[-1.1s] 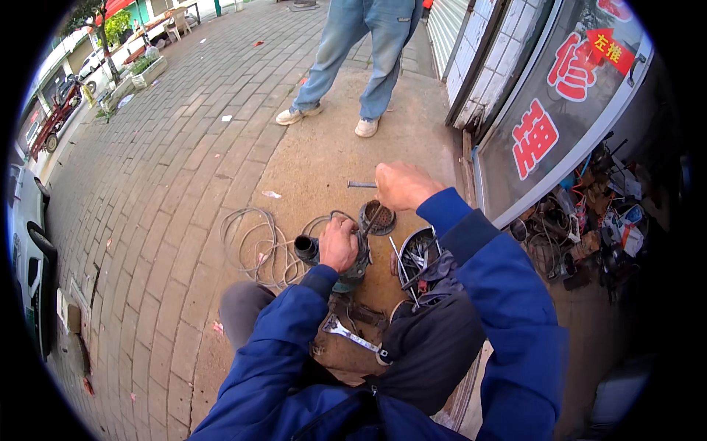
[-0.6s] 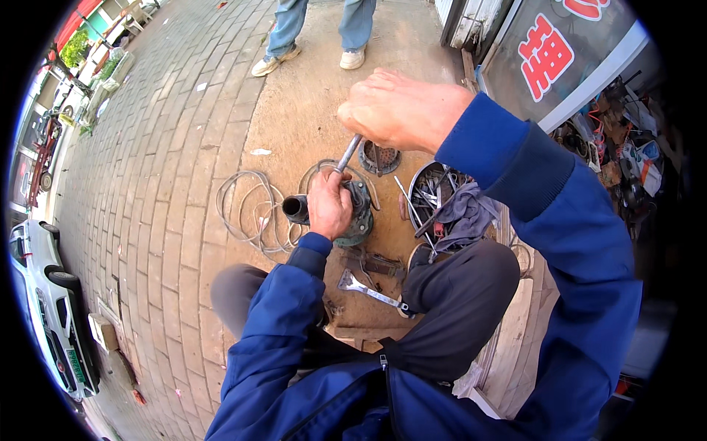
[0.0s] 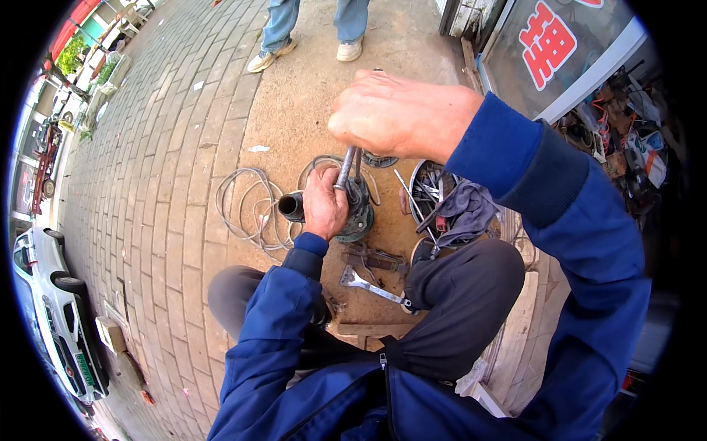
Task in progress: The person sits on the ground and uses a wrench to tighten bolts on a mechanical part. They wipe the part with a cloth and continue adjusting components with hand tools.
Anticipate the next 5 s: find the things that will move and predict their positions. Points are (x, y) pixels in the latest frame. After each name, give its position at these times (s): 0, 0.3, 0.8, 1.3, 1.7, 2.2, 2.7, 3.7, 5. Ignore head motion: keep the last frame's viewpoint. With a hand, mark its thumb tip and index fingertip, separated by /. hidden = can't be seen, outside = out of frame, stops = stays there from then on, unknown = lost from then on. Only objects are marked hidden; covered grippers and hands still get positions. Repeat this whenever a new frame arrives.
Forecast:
metal T-handle socket wrench: (356, 157) (348, 149) (351, 147) (354, 145) (354, 139) (351, 143) (359, 154) (351, 140) (343, 152)
left hand: (332, 188)/(339, 175) (340, 185)/(344, 169) (353, 171)/(354, 165) (362, 171)/(361, 163) (368, 170)/(361, 160) (367, 184)/(347, 157) (366, 184)/(350, 172) (366, 186)/(349, 174) (370, 192)/(354, 171)
right hand: (356, 138)/(363, 132) (344, 147)/(352, 139) (348, 143)/(337, 136) (358, 140)/(356, 120) (356, 138)/(356, 124) (352, 142)/(351, 127) (346, 129)/(358, 124) (340, 164)/(356, 132) (342, 161)/(365, 127)

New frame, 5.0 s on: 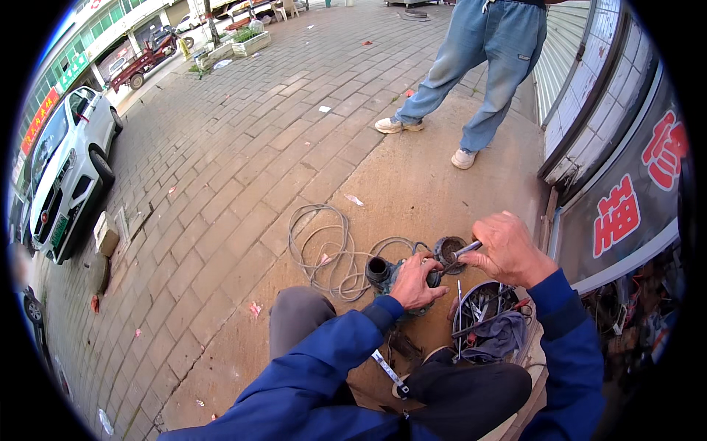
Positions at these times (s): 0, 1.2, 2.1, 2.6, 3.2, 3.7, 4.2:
metal T-handle socket wrench: (462, 255) (469, 252) (469, 254) (476, 250) (488, 275) (457, 292) (459, 292)
left hand: (442, 289)/(439, 267) (438, 289)/(435, 269) (439, 286)/(436, 267) (437, 287)/(435, 267) (428, 268)/(432, 266) stops
right hand: (459, 261)/(484, 244) (457, 245)/(486, 245) (473, 211)/(491, 235) (483, 224)/(492, 230) (497, 254)/(503, 256) (464, 277)/(472, 278) (456, 290)/(470, 291)

